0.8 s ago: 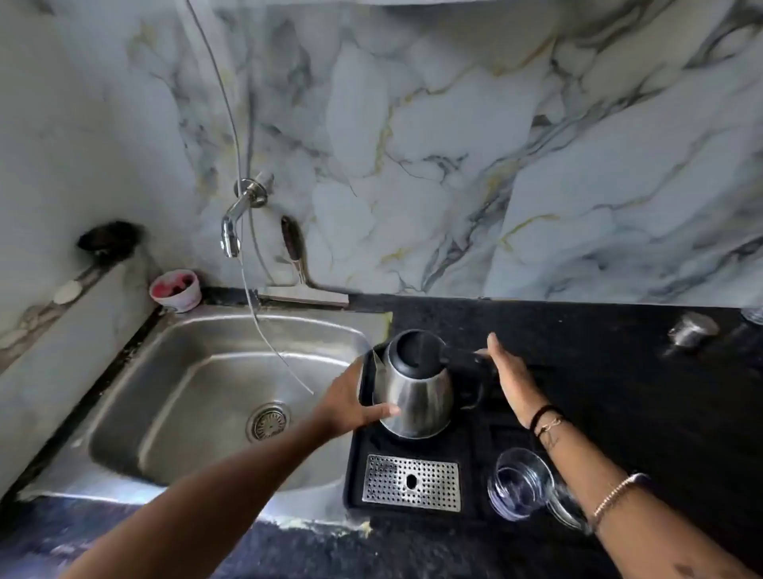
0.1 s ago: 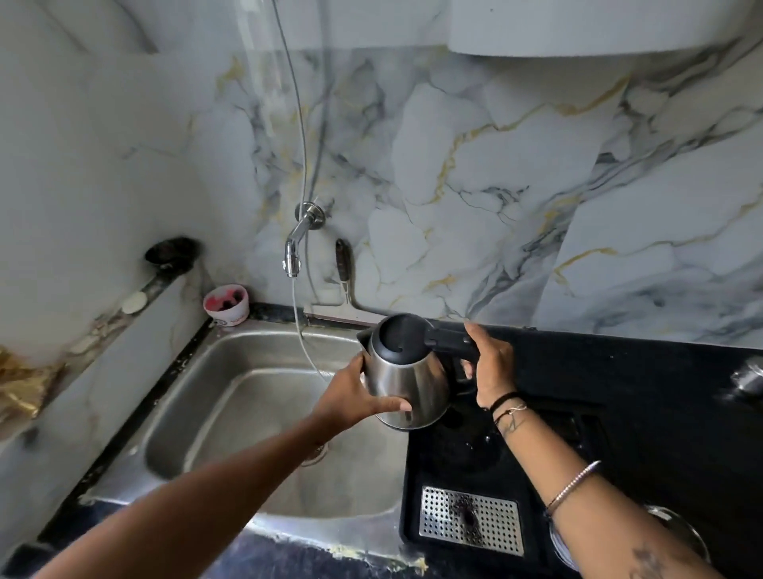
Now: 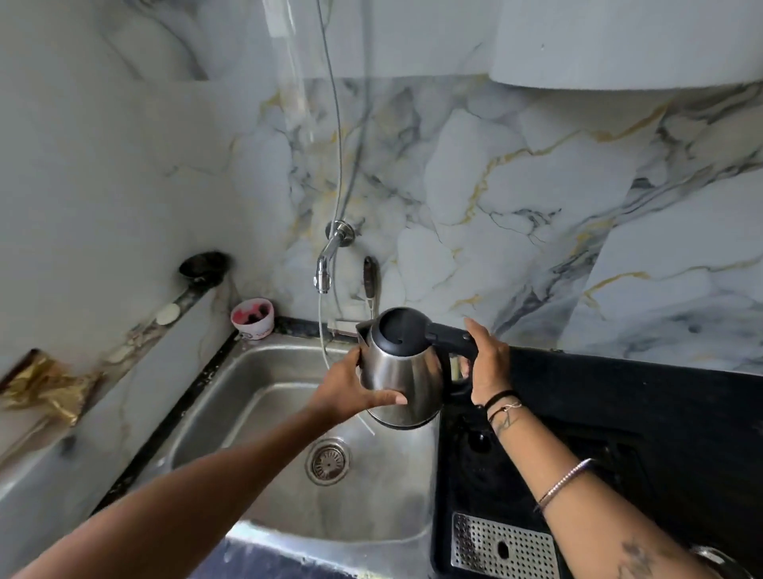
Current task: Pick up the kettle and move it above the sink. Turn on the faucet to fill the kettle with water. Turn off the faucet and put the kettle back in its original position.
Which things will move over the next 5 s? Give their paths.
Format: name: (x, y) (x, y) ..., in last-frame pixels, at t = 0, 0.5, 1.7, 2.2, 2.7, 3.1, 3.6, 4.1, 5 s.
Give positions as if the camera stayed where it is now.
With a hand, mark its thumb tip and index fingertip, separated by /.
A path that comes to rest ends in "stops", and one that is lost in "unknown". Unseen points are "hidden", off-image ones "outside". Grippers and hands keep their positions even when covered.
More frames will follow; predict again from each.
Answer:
steel electric kettle with black lid and handle: (403, 368) (282, 342) (276, 334) (282, 310) (279, 316) (278, 313) (286, 323) (292, 303) (431, 384)
chrome faucet knob: (322, 279) (322, 279) (322, 279) (295, 261) (286, 261) (282, 255) (271, 252) (241, 236) (241, 236)
left hand: (405, 403)/(383, 351) (298, 332)/(261, 307) (271, 263)/(246, 273) (286, 254)/(280, 258) (280, 257)/(281, 260) (278, 257)/(277, 261) (275, 245)/(258, 253) (302, 307)/(286, 248) (434, 420)/(398, 355)
right hand: (466, 320)/(461, 339) (328, 293)/(325, 312) (328, 297)/(323, 314) (333, 281)/(328, 292) (329, 284)/(326, 299) (326, 281)/(322, 295) (334, 288)/(332, 300) (352, 271)/(351, 283) (490, 346)/(486, 354)

